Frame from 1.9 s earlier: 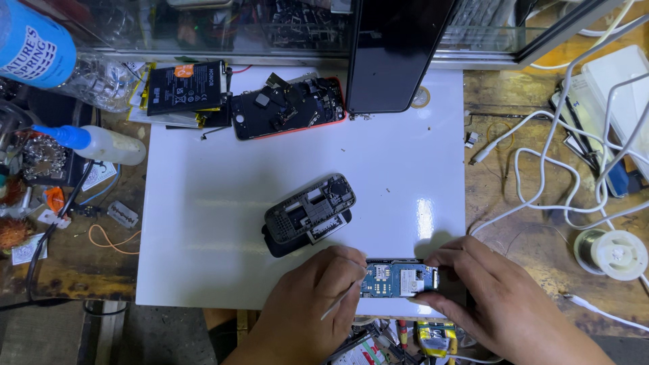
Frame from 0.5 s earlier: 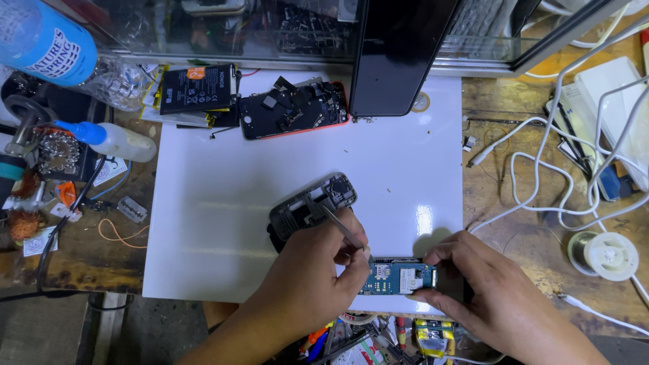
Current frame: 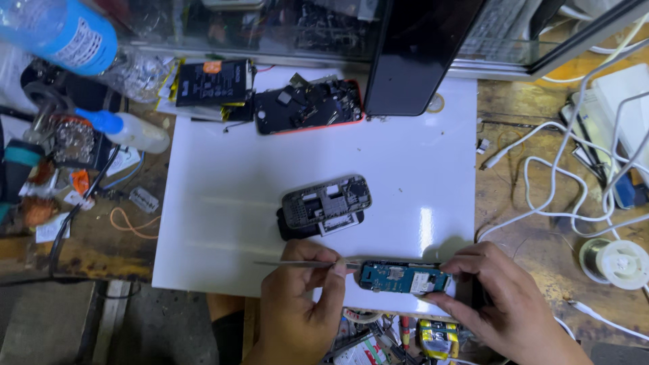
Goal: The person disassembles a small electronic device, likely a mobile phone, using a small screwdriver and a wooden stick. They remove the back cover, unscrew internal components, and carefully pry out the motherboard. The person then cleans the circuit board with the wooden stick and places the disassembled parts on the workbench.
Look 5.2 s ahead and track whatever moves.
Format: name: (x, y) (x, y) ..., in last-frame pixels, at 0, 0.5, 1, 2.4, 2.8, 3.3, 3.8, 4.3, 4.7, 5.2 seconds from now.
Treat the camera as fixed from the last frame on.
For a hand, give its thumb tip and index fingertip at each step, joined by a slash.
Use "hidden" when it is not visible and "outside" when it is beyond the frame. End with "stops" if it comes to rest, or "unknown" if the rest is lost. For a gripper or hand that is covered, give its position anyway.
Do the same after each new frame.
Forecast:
green phone circuit board with screen and keypad: (404, 279) (405, 280) (406, 283) (407, 280) (409, 273) (457, 281) outside outside outside outside
black phone front cover: (404, 265) (405, 265) (406, 268) hidden hidden (448, 279) outside outside outside outside
thin metal tweezers: (306, 264) (308, 264) (310, 262) (312, 258) (301, 254) (291, 307) hidden hidden hidden hidden
left hand: (340, 265)/(333, 261) (340, 273)/(334, 259) (341, 271)/(336, 260) (344, 268)/(336, 255) (336, 263)/(331, 256) (285, 305)/(322, 300) outside outside outside outside
right hand: (436, 302)/(447, 265) (437, 300)/(449, 263) (436, 305)/(447, 265) (429, 304)/(447, 270) (432, 305)/(452, 274) (487, 331)/(468, 302) outside outside outside outside/(382, 364)

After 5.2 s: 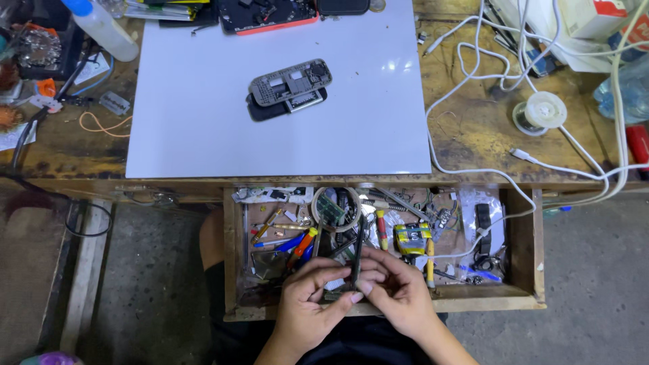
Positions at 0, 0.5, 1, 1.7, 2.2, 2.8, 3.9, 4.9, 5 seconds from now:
green phone circuit board with screen and keypad: (359, 253) (361, 253) (365, 251) (367, 251) (370, 253) (372, 253) (358, 249) (369, 248) (370, 247)
black phone front cover: (357, 253) (359, 251) (363, 249) (364, 248) (366, 248) (365, 246) (336, 241) (214, 186) (204, 162)
thin metal tweezers: hidden hidden hidden hidden hidden hidden (301, 257) (164, 196) (165, 176)
left hand: (354, 297)/(349, 271) (355, 297)/(353, 269) (352, 294)/(355, 266) (348, 286)/(347, 269) (350, 287)/(350, 272) (350, 285)/(348, 269) (325, 261)/(328, 254) (183, 195)/(205, 191) (185, 171)/(199, 168)
right hand: (364, 283)/(360, 250) (364, 286)/(357, 252) (365, 284)/(359, 254) (365, 283)/(362, 251) (366, 284)/(362, 250) (366, 278)/(362, 244) (362, 278)/(355, 249) (385, 262)/(360, 254) (387, 261)/(361, 254)

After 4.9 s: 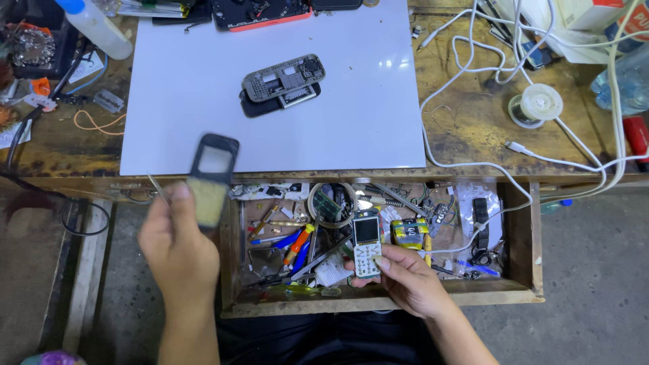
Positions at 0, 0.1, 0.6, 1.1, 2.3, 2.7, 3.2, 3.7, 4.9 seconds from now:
green phone circuit board with screen and keypad: (367, 244) (367, 244) (367, 243) (372, 241) (366, 242) (366, 242) (369, 244) (366, 246) (360, 278)
black phone front cover: (210, 180) (199, 156) (208, 140) stops
thin metal tweezers: (159, 190) (160, 170) (180, 170) hidden hidden hidden hidden hidden hidden
left hand: (178, 189)/(201, 186) (180, 165)/(195, 162) (218, 163)/(162, 142) (349, 270)/(346, 260) (347, 261)/(353, 260) (349, 263)/(352, 256) (355, 267)/(352, 258) (332, 255)/(339, 260) (338, 252)/(341, 254)
right hand: (382, 259)/(358, 251) (384, 258)/(359, 250) (386, 260)/(359, 249) (375, 264)/(361, 242) (374, 260)/(355, 248) (376, 259)/(356, 244) (371, 260)/(357, 246) (403, 243)/(383, 240) (361, 296)/(368, 263)

